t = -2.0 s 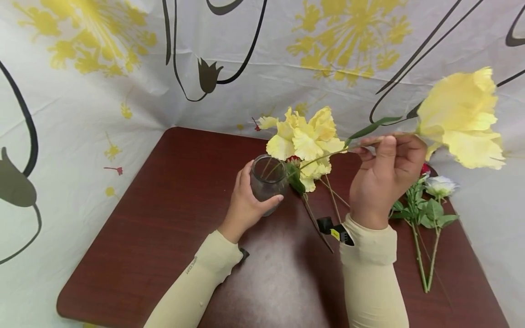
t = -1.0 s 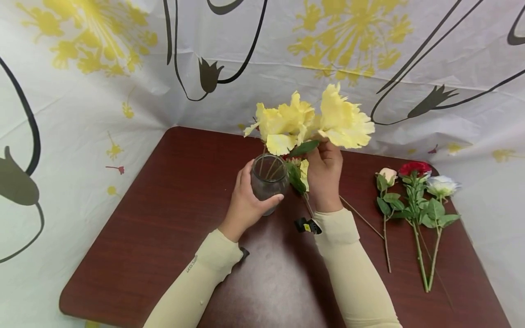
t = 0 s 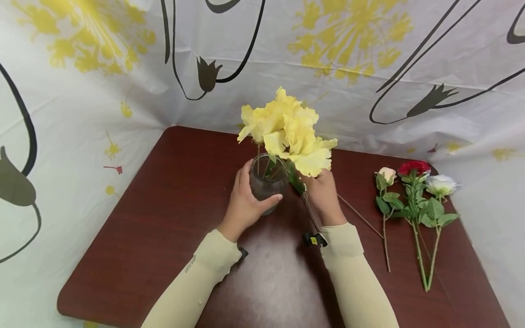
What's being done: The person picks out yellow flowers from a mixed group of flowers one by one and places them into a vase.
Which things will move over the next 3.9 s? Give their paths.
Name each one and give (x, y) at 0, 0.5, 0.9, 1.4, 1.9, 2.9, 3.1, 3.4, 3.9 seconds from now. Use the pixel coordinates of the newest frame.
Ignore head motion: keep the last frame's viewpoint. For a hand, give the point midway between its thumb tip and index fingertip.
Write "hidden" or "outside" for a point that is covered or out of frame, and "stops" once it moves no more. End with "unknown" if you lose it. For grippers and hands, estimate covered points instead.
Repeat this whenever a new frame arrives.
yellow flower: hidden (327, 156) (328, 154) (332, 146) (344, 129) (419, 127) (453, 130) (494, 142) (494, 144)
right hand: (303, 162) (333, 176) (332, 180) (335, 180) (338, 170) (364, 166) (379, 164) (405, 159) (398, 154)

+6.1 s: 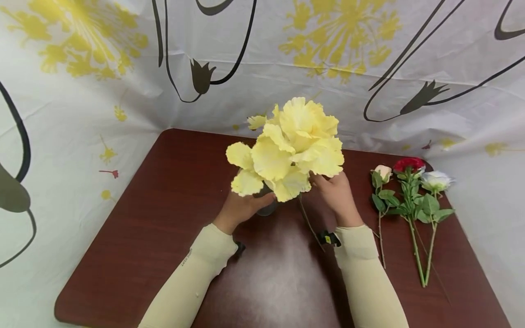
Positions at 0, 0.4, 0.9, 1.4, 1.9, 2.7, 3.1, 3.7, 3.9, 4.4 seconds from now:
yellow flower: (275, 164) (275, 164) (275, 164) (275, 164) (275, 164) (275, 164) (283, 172) (298, 176) (303, 174) (314, 165)
yellow flower: hidden hidden hidden hidden hidden (358, 127) (371, 126) (388, 128) (397, 128) (430, 127)
dark glass vase: hidden (266, 210) (266, 211) (266, 211) (265, 211) (265, 211) (258, 194) (263, 194) (265, 194) (270, 190)
right hand: (315, 168) (328, 179) (331, 183) (330, 191) (331, 193) (350, 155) (358, 154) (367, 155) (374, 155) (387, 156)

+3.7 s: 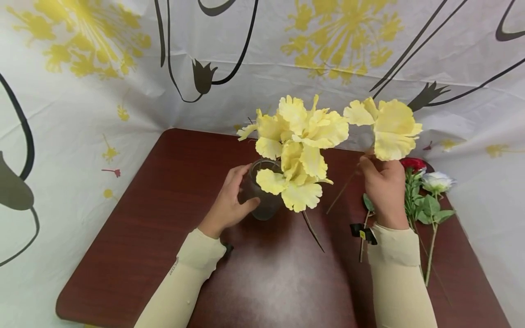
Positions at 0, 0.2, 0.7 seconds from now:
yellow flower: (299, 176) (303, 174) (314, 165)
yellow flower: (388, 128) (397, 129) (429, 127)
right hand: (368, 156) (374, 156) (387, 157)

